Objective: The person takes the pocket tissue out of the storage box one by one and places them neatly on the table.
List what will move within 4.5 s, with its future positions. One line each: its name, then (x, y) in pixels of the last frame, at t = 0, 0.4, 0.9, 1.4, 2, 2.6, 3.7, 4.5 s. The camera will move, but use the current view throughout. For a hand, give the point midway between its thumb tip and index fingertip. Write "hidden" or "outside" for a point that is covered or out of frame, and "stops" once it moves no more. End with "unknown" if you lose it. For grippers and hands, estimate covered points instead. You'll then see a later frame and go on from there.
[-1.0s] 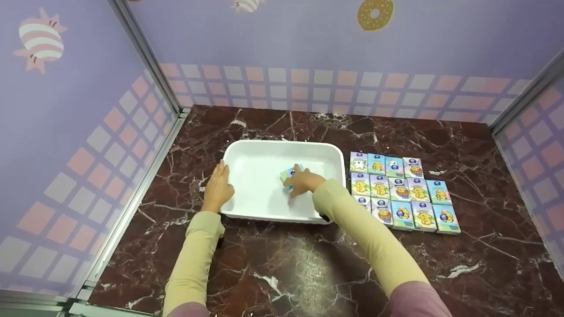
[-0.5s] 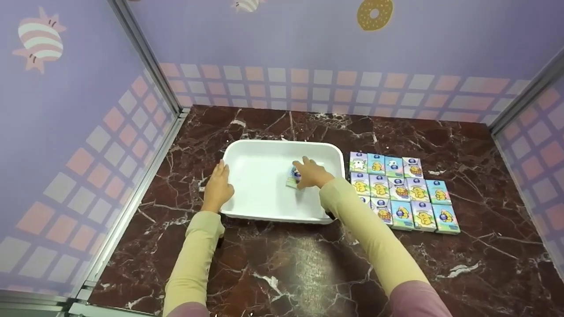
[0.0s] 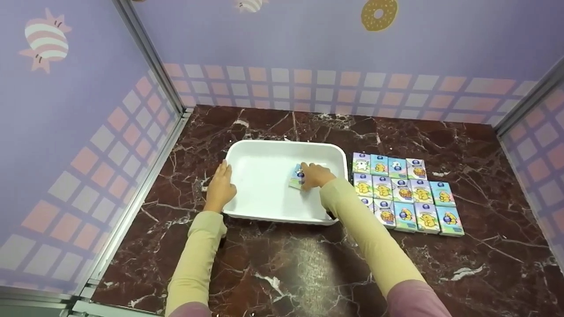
blue pocket tissue pack: (298, 177) (301, 175) (311, 150) (351, 136) (404, 155) (428, 164) (437, 168) (438, 171)
right hand: (299, 173) (303, 169) (315, 148) (353, 134) (404, 152) (431, 160) (440, 165) (434, 172)

